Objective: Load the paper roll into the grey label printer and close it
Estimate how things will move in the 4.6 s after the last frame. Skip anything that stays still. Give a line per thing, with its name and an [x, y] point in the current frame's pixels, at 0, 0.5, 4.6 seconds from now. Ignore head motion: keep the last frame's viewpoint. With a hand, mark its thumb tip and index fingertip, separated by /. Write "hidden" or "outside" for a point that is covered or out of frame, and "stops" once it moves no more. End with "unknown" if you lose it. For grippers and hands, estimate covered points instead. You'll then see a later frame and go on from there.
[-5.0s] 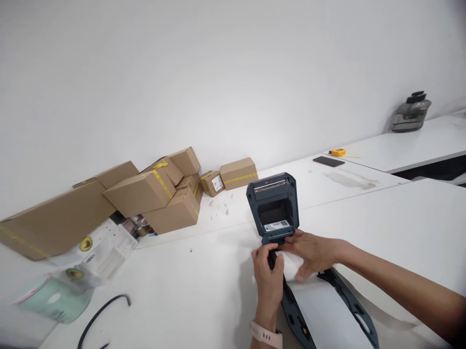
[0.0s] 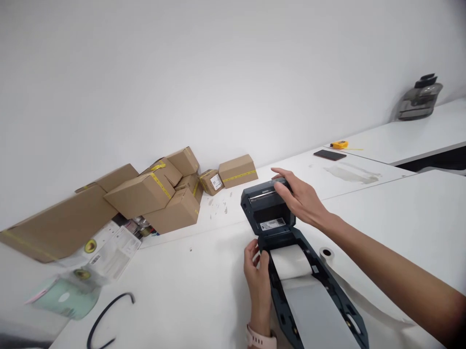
small white paper roll: [327, 256] hidden [290, 273]
left hand: [263, 248]/[257, 239] [268, 251]/[257, 243] [273, 254]/[256, 235]
right hand: [276, 183]/[271, 170] [288, 215]/[283, 202] [291, 270]/[291, 280]

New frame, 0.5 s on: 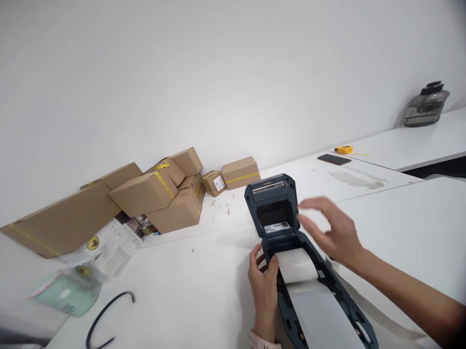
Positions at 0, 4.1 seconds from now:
right hand: [296, 218]/[292, 204] [296, 274]/[296, 284]

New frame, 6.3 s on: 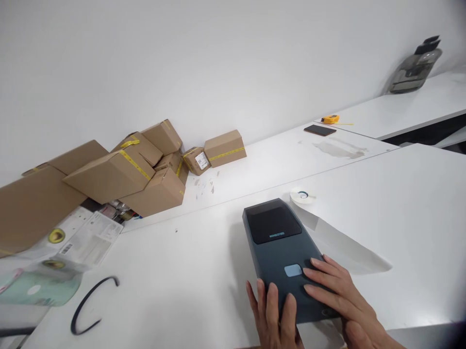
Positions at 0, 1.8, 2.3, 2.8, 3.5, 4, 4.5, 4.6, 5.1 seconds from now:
grey label printer with hinged lid: [289, 260] [284, 261] [289, 255] [280, 242] [281, 239] stops
small white paper roll: [278, 250] [278, 250] [278, 250] [278, 250] [279, 254] [304, 237] [324, 224] stops
left hand: [292, 322]/[292, 301] [300, 315]/[257, 289] [240, 291]/[215, 252] [261, 230]/[244, 215] [252, 232]/[237, 212] [255, 231]/[243, 214] [253, 231]/[243, 214] [253, 231]/[243, 214] [253, 234]/[259, 228]
right hand: [349, 331]/[307, 291] [314, 284]/[294, 274] [339, 277]/[308, 220] [263, 168]/[266, 139] [278, 261]/[268, 254] unknown

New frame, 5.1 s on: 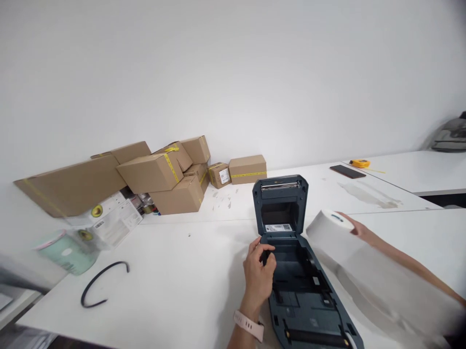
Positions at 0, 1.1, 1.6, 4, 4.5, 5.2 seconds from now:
grey label printer with hinged lid: [297, 267] [297, 267] [298, 275] [304, 290] [307, 294] [307, 277]
left hand: [270, 254]/[276, 251] [271, 254]/[273, 251] [256, 255]/[252, 247] [264, 343]/[265, 332] [274, 335]/[255, 300] [256, 240]/[251, 232]

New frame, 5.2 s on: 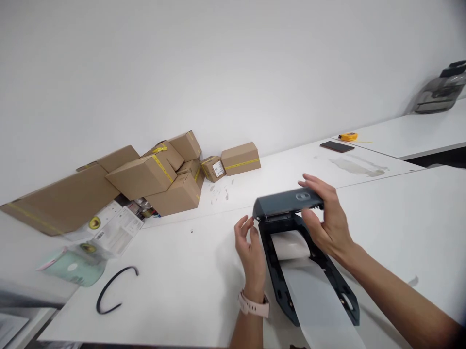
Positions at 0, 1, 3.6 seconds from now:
large white paper roll: [291, 246] [284, 245] [313, 205]
small white paper roll: [339, 236] [339, 236] [291, 248]
left hand: [253, 226]/[247, 219] [266, 232]/[254, 218] [272, 234]/[274, 226]
right hand: [304, 208]/[305, 180] [286, 260]/[275, 237] [290, 254]/[295, 254]

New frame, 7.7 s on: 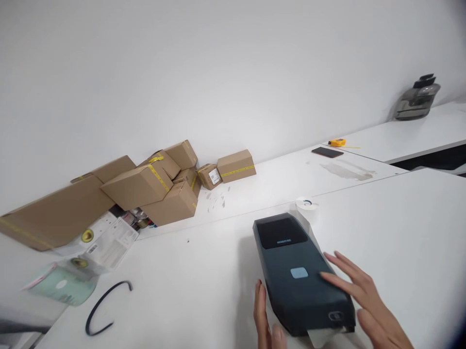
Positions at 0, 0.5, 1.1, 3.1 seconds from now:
grey label printer with hinged lid: [300, 273] [292, 260] [289, 254] [289, 254]
left hand: [266, 316]/[259, 284] [257, 238]/[248, 229] [270, 238]/[254, 225] [260, 239]/[253, 227]
right hand: [345, 303]/[320, 271] [304, 218]/[305, 187] [287, 205]/[282, 186] [306, 212]/[293, 200]

